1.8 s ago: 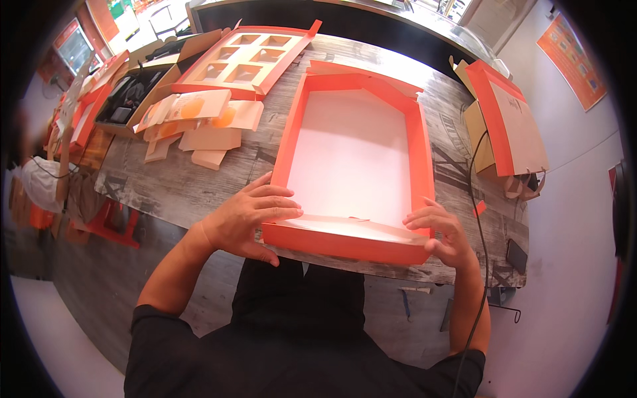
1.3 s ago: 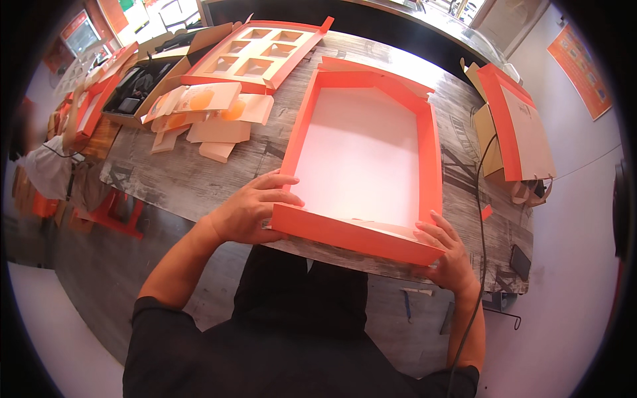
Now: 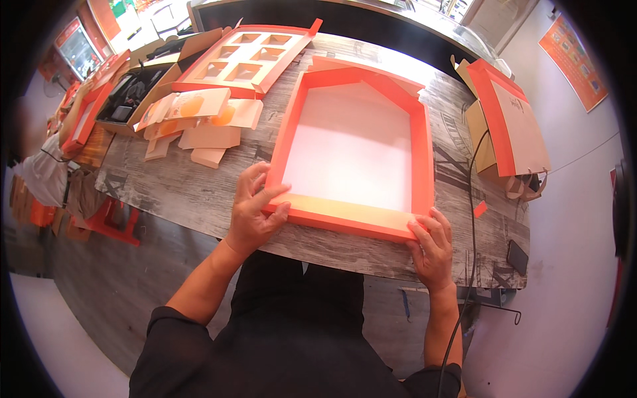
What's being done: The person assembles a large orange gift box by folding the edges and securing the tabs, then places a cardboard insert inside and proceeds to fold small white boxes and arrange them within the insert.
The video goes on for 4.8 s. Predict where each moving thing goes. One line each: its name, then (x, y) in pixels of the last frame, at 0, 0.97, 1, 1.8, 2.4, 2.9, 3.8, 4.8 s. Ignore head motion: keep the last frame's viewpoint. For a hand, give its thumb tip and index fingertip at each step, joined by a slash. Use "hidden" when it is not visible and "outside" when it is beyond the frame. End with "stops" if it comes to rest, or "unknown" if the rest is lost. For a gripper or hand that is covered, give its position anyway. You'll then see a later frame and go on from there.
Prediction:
large orange gift box tray: (353, 151) (353, 150) (353, 149) (349, 186) (355, 124) (382, 169) (375, 170) (356, 172)
left hand: (287, 200)/(287, 181) (320, 228)/(303, 213) (319, 227)/(303, 212) (276, 249)/(278, 239) (274, 37)/(283, 31) (371, 166)/(394, 146) (317, 180)/(304, 171) (265, 233)/(277, 205)
right hand: (408, 240)/(411, 224) (392, 241)/(397, 225) (392, 241)/(395, 224) (435, 221)/(429, 204) (382, 256)/(382, 248) (363, 247)/(367, 225) (419, 260)/(443, 235) (398, 271)/(407, 254)

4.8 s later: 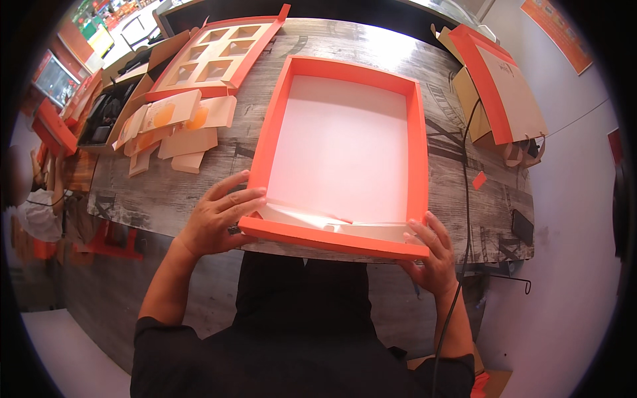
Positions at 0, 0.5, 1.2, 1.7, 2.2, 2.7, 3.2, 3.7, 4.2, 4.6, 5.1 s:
left hand: (256, 232)/(263, 203) (262, 225)/(268, 200) (236, 218)/(257, 213) (280, 207)/(289, 197) (292, 211)/(300, 208) (290, 214)/(303, 211) (294, 213)/(306, 206) (298, 215)/(312, 211) (302, 216)/(314, 209) (319, 221)/(327, 212) (325, 220)/(329, 214)
right hand: (399, 255)/(405, 237) (399, 250)/(407, 229) (428, 248)/(413, 237) (402, 235)/(398, 223) (373, 232)/(368, 229) (387, 217)/(375, 215) (402, 205)/(392, 199) (388, 209)/(374, 204) (374, 217)/(363, 213) (374, 218)/(360, 210) (377, 216)/(360, 203)

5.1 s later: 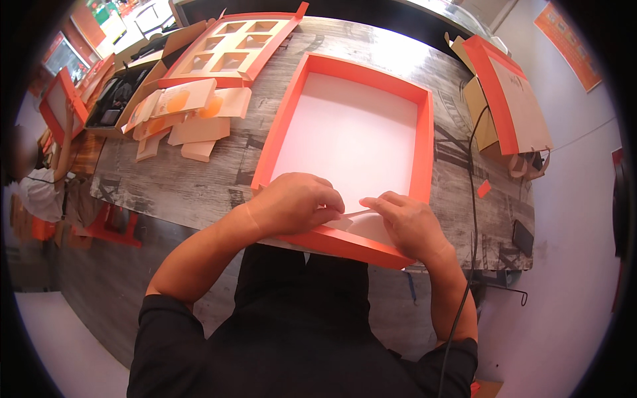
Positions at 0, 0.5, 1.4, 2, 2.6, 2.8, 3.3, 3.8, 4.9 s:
large orange gift box tray: (346, 154) (348, 154) (348, 155) (346, 155) (347, 154) (346, 154) (347, 153) (345, 151) (349, 139)
left hand: (333, 217)/(337, 211) (332, 213)/(336, 209) (327, 207)/(329, 205) (280, 243)/(291, 191) (255, 235)/(273, 195) (252, 235)/(274, 192) (250, 228)/(269, 193) (257, 213)/(263, 189) (274, 198)/(272, 187)
right hand: (384, 216)/(368, 202) (358, 219)/(350, 209) (360, 215)/(350, 210) (383, 240)/(388, 213) (395, 274)/(404, 228) (399, 273)/(406, 227) (398, 268)/(409, 224) (405, 249)/(413, 225) (411, 227)/(416, 216)

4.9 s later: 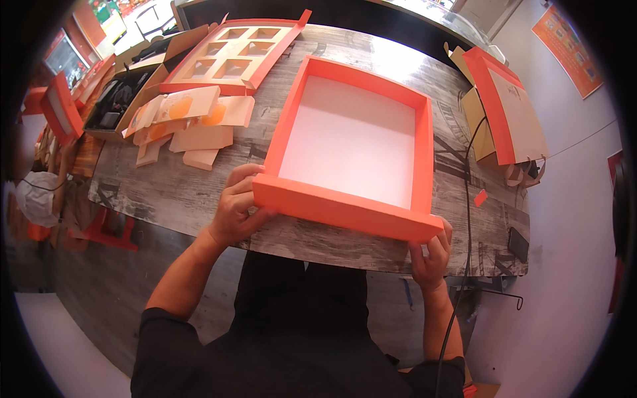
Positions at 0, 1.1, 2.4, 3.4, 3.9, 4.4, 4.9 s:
large orange gift box tray: (351, 151) (350, 151) (342, 145) (352, 147) (353, 143) (353, 137) (358, 131)
left hand: (277, 208)/(276, 197) (278, 194)/(271, 189) (326, 217)/(315, 206) (296, 214)/(293, 200) (309, 217)/(306, 191) (238, 71)/(234, 70) (226, 86)/(228, 87)
right hand: (410, 237)/(415, 226) (397, 238)/(412, 219) (380, 229)/(384, 220) (394, 237)/(397, 221) (397, 235)/(412, 215) (431, 232)/(440, 209) (435, 231)/(436, 209)

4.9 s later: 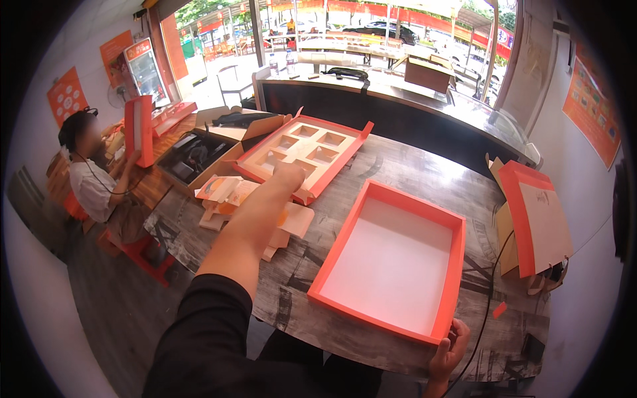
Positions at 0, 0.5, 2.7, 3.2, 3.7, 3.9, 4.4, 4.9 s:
six-slot cardboard insert: (299, 154) (297, 148) (391, 272) (397, 269) (405, 266) (402, 259) (395, 261) (391, 263)
left hand: (290, 182)/(291, 183) (304, 165)/(303, 164) (319, 324)/(325, 270) (335, 314)/(338, 267) (340, 294)/(336, 252) (340, 290)/(334, 246) (345, 294)/(336, 257) (337, 302)/(334, 277)
right hand: (447, 340)/(452, 321) (446, 336)/(452, 320) (420, 358)/(447, 322) (439, 354)/(465, 321) (456, 338)/(476, 306) (444, 325)/(464, 300) (440, 327)/(458, 307) (435, 333)/(445, 318)

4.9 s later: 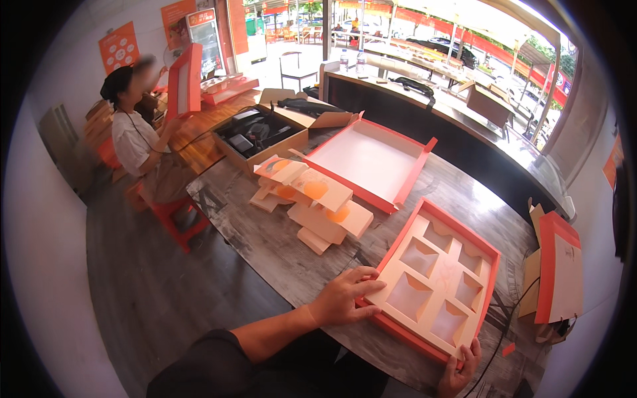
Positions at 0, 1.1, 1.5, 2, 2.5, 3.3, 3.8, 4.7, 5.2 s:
large orange gift box tray: (436, 279) (431, 275) (429, 278) (435, 264) (442, 267) (438, 292) (436, 287) (427, 282) (428, 282)
six-slot cardboard insert: (436, 283) (438, 280) (440, 282) (444, 272) (455, 278) (430, 296) (428, 288) stops
small flat box with orange print: (313, 185) (313, 185) (313, 185) (313, 185) (313, 185) (313, 185) (313, 185) (319, 188) (324, 174)
left hand: (378, 308)/(382, 284) (388, 329)/(386, 320) (392, 329)/(389, 322) (386, 322)/(382, 317) (398, 363)/(403, 360) (417, 303)/(433, 270) (414, 296)/(419, 258) (317, 212)/(345, 175) (319, 199)/(349, 163)
right hand: (451, 358)/(464, 346) (430, 352)/(442, 344) (425, 351)/(436, 342) (482, 340)/(492, 330) (490, 348)/(505, 333) (479, 335)/(493, 315) (481, 319)/(490, 301) (494, 319)/(491, 319) (493, 317)/(491, 314)

